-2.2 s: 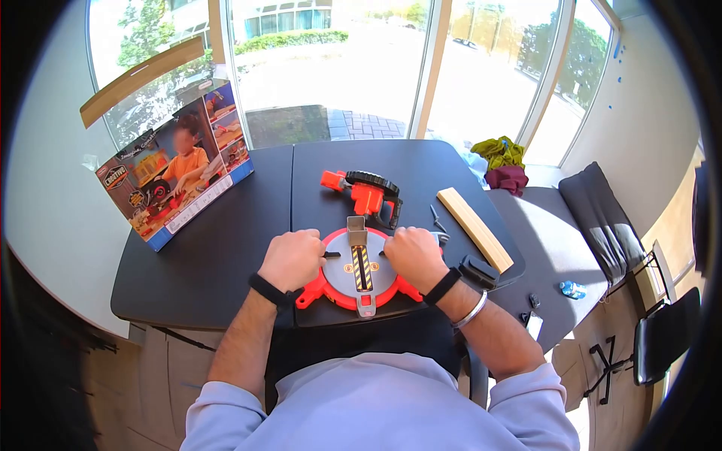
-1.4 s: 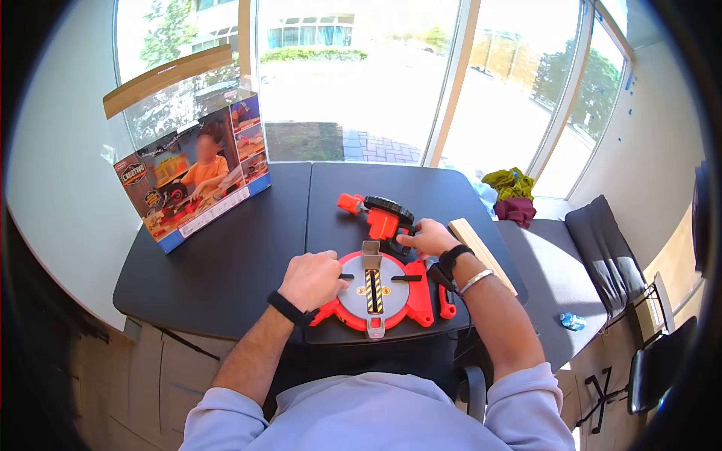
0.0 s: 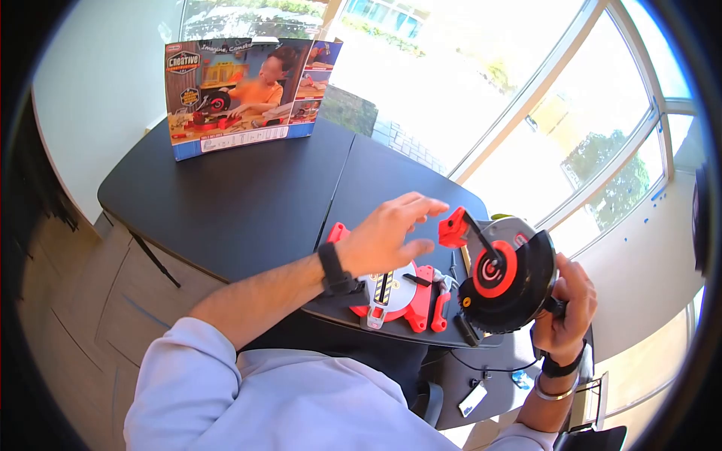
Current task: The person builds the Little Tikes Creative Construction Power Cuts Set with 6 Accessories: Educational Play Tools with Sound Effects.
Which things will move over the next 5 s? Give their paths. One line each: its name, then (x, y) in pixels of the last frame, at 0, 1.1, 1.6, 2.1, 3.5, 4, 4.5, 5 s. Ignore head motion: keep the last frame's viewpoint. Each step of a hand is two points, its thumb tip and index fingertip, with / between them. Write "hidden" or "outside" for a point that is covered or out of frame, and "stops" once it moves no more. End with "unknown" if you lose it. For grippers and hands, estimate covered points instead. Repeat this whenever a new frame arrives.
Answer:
red and black toy saw head with blade and handle: (505, 274) (485, 259) (450, 245) (432, 244) (430, 243) (429, 244) (429, 245) (424, 249)
left hand: (433, 248)/(443, 211) (431, 237)/(411, 216) (411, 237)/(414, 213) (397, 237)/(400, 219) (390, 241)/(401, 224) stops
right hand: (538, 293)/(560, 252) (515, 283)/(555, 234) (479, 253)/(496, 206) (464, 255)/(462, 208) (448, 256)/(445, 244) (449, 257)/(444, 245) (448, 259)/(444, 247) (442, 265)/(441, 247)

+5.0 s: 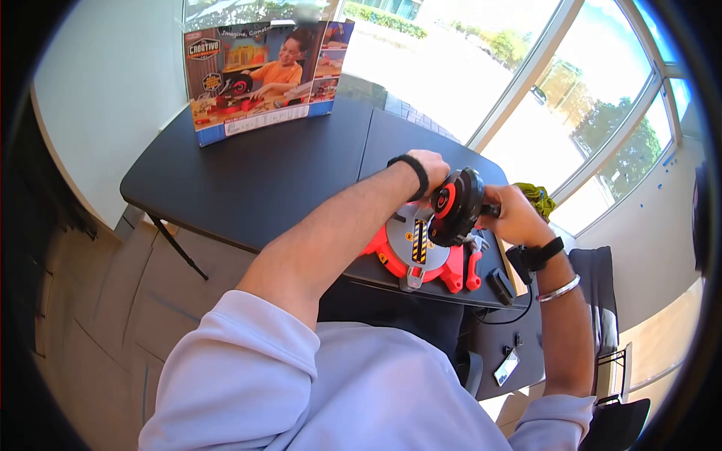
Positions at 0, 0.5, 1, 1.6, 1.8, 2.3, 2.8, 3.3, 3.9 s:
red and black toy saw head with blade and handle: (456, 206) (442, 200) (404, 195) (386, 181) (388, 182) (381, 191) (419, 197) (439, 202) (436, 228)
left hand: (418, 199)/(428, 188) (417, 195)/(421, 185) (454, 210)/(448, 203) (441, 210)/(441, 195) (444, 210)/(444, 194) (428, 205)/(428, 199) (417, 190)/(417, 182) (422, 188)/(430, 184) (411, 191)/(430, 169)
right hand: (475, 218)/(472, 201) (474, 211)/(477, 201) (503, 238)/(504, 214) (495, 309)/(500, 296) (500, 302)/(502, 301) (508, 293)/(512, 287) (483, 210)/(484, 199) (489, 213)/(489, 205) (459, 262)/(462, 252)

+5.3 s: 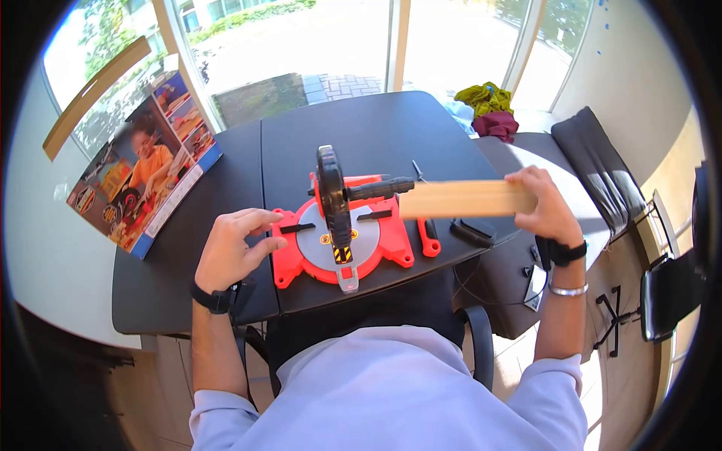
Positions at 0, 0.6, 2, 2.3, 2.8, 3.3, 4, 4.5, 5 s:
red and black toy saw head with blade and handle: (335, 195) (335, 195) (334, 216) (334, 219) (331, 207) (336, 218) (329, 211) (334, 219) (326, 194)
toy wooden plank: (472, 198) (404, 239) (329, 240) (330, 241) (345, 240) (324, 241) (325, 240) (323, 241) (348, 234)
left hand: (283, 240)/(280, 213) (297, 259)/(292, 225) (314, 258)/(299, 237) (317, 256)/(304, 233) (315, 259)/(298, 234) (301, 260)/(286, 235) (299, 260)/(290, 233) (314, 259)/(301, 234) (308, 261)/(296, 235)
right hand: (518, 212)/(510, 178) (465, 243)/(446, 213) (315, 271)/(347, 220) (313, 278)/(348, 226) (323, 227)/(354, 209) (334, 250)/(364, 234) (333, 228)/(362, 218) (333, 274)/(369, 245) (426, 193)/(424, 170)

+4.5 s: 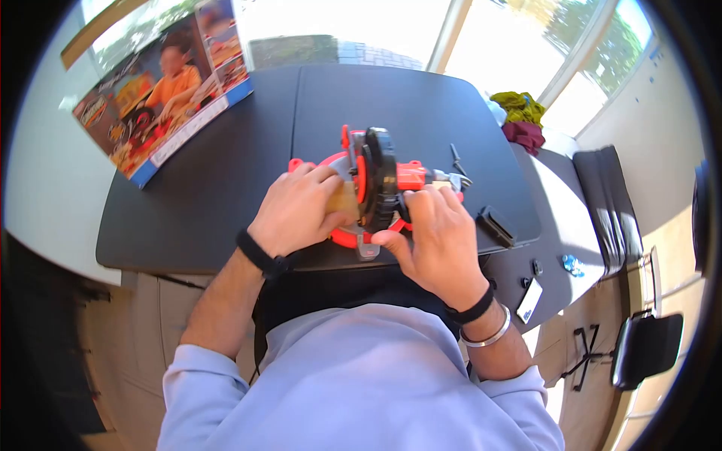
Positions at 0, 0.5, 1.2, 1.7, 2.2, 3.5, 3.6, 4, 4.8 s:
red and black toy saw head with blade and handle: (379, 178) (380, 149) stops
toy wooden plank: (352, 201) (384, 199) (385, 199) (384, 200) (383, 199) (390, 197) stops
toy hammer with red and black handle: (473, 208) (473, 208) (473, 208) (473, 208) (473, 208) (529, 196) (511, 205) stops
gray toy nail: hidden hidden (454, 156) (462, 154) (437, 199) (443, 198) stops
left hand: (342, 217)/(333, 187) (335, 218)/(328, 187) (335, 219)/(322, 192) (338, 220)/(320, 192) (340, 221)/(320, 191) (349, 221)/(336, 183) (348, 223)/(335, 185) (348, 222)/(335, 184) (349, 222)/(333, 190)
right hand: (372, 236)/(414, 213) (483, 175)/(491, 151) (464, 157)/(452, 154) (467, 150)/(468, 151) (447, 194)/(449, 191) (514, 222)/(524, 207) (501, 234)/(508, 223) (506, 224)/(525, 207) (505, 234)/(514, 219)

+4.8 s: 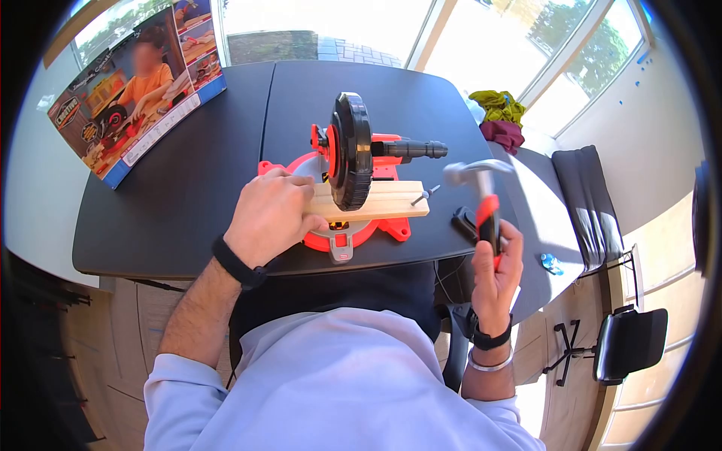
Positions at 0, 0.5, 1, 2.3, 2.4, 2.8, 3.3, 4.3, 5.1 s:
toy hammer with red and black handle: (487, 210) (462, 215) (456, 216) (453, 217) (454, 217) (455, 216) (492, 211) (460, 175) (439, 176)
left hand: (320, 225)/(303, 192) (322, 222)/(305, 194) (320, 224)/(304, 190) (337, 224)/(318, 199) (336, 221)/(317, 195) (335, 223)/(318, 198) (335, 222)/(315, 198) (330, 222)/(317, 193) (330, 222)/(317, 191)
right hand: (482, 238)/(492, 222) (464, 238)/(471, 223) (459, 240)/(468, 222) (451, 243)/(465, 222) (450, 243)/(464, 223) (451, 241)/(464, 224) (493, 230)/(505, 212) (492, 131)/(453, 138) (457, 131)/(436, 159)

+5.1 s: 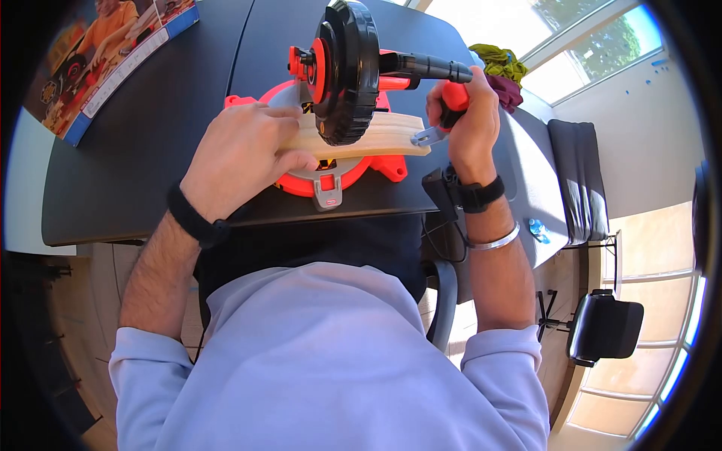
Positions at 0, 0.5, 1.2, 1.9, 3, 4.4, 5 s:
toy hammer with red and black handle: (448, 114) (453, 118) (459, 120) (462, 119) (453, 119) (462, 124) (455, 118)
right hand: (474, 65)/(443, 94) (491, 78)/(450, 95) (503, 81)/(466, 93) (509, 75)/(457, 94) (497, 72)/(453, 91) (520, 91)/(477, 99) (496, 69)/(446, 94)

